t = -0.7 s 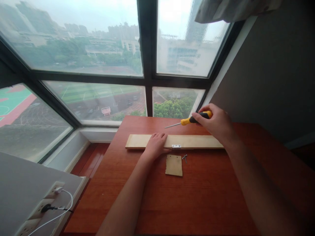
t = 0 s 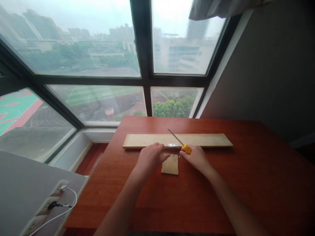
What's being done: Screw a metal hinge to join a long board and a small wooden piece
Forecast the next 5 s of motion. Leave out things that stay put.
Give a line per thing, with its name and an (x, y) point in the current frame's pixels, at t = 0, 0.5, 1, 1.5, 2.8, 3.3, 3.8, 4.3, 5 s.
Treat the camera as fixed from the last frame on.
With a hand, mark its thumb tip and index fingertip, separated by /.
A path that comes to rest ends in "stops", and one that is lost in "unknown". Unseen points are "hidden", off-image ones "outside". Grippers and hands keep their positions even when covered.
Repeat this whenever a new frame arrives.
small square wooden piece: (170, 165) (171, 164) (169, 162) (163, 162) (161, 155) (159, 154) (163, 156) (159, 155) (160, 155)
small metal screw: (182, 157) (181, 153) (181, 149) (179, 149) (179, 149) (178, 149) (180, 148) (179, 148) hidden
left hand: (168, 155)/(163, 152) (171, 171)/(165, 159) (166, 161)/(165, 157) (163, 153)/(162, 156) (162, 153)/(161, 149) (159, 152)/(158, 148) (162, 153)/(162, 149) (159, 153)/(159, 150) (160, 153)/(159, 150)

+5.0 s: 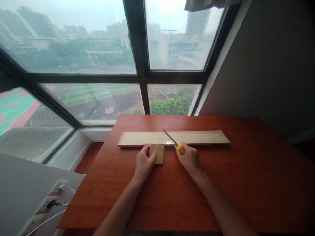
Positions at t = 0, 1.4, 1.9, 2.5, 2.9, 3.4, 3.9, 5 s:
yellow and black screwdriver: (180, 147) (181, 146) (183, 144) (182, 144) (181, 144) (181, 145) (184, 144) (166, 140)
small square wooden piece: (157, 153) (160, 155) (165, 160) (157, 154) (159, 154) (160, 154) (171, 154) (171, 156)
left hand: (157, 152)/(156, 148) (160, 152)/(160, 147) (166, 160)/(164, 154) (156, 154)/(156, 149) (158, 153)/(158, 148) (160, 153)/(159, 148) (171, 154)/(172, 149) (172, 152)/(169, 150)
right hand: (178, 149)/(179, 150) (178, 148)/(176, 150) (179, 146)/(178, 147) (179, 146)/(179, 147) (178, 147)/(178, 147) (178, 146)/(177, 147) (179, 145)/(180, 147) (165, 144)/(167, 146)

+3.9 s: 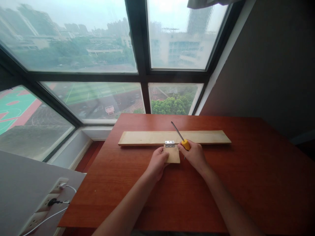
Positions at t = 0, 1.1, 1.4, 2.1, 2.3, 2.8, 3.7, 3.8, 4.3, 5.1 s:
yellow and black screwdriver: (185, 144) (167, 139) (167, 139) (186, 149) (187, 147) (186, 143) (177, 140) (177, 140) (184, 134) (194, 135)
small metal screw: hidden hidden hidden hidden (187, 158) (180, 151) (173, 146) stops
right hand: (180, 145)/(180, 147) (166, 143)/(168, 146) (165, 143)/(168, 144) (188, 154)/(187, 154) (187, 151)/(187, 153) (179, 148)/(183, 151) (175, 143)/(177, 146) (175, 143)/(177, 145) (189, 143)/(184, 134) (194, 130)/(197, 127)

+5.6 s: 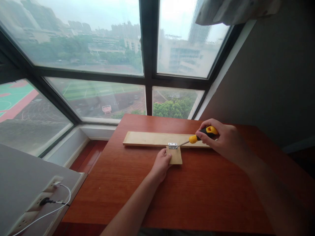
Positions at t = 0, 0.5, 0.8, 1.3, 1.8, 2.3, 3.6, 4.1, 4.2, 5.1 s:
yellow and black screwdriver: (198, 137) (199, 138) (194, 137) (191, 137) (191, 137) (189, 138) (187, 133) (187, 132) (186, 132) (190, 133)
right hand: (199, 133)/(201, 130) (200, 132)/(203, 130) (195, 134)/(198, 131) (192, 134)/(195, 131) (192, 134)/(196, 130) (190, 136)/(192, 133) (187, 126)/(192, 122) (188, 126)/(192, 121) (190, 131)/(187, 123) (194, 128)/(194, 124)

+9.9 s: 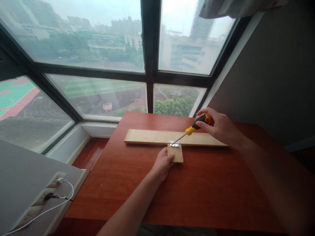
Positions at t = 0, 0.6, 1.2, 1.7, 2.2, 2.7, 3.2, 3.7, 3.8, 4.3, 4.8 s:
right hand: (197, 123)/(197, 118) (195, 120)/(198, 119) (197, 120)/(196, 117) (193, 122)/(192, 118) (194, 127)/(190, 118) (192, 125)/(189, 118) (191, 128)/(187, 119) (192, 127)/(190, 119) (192, 126)/(191, 119) (196, 126)/(191, 118) (196, 128)/(192, 119)

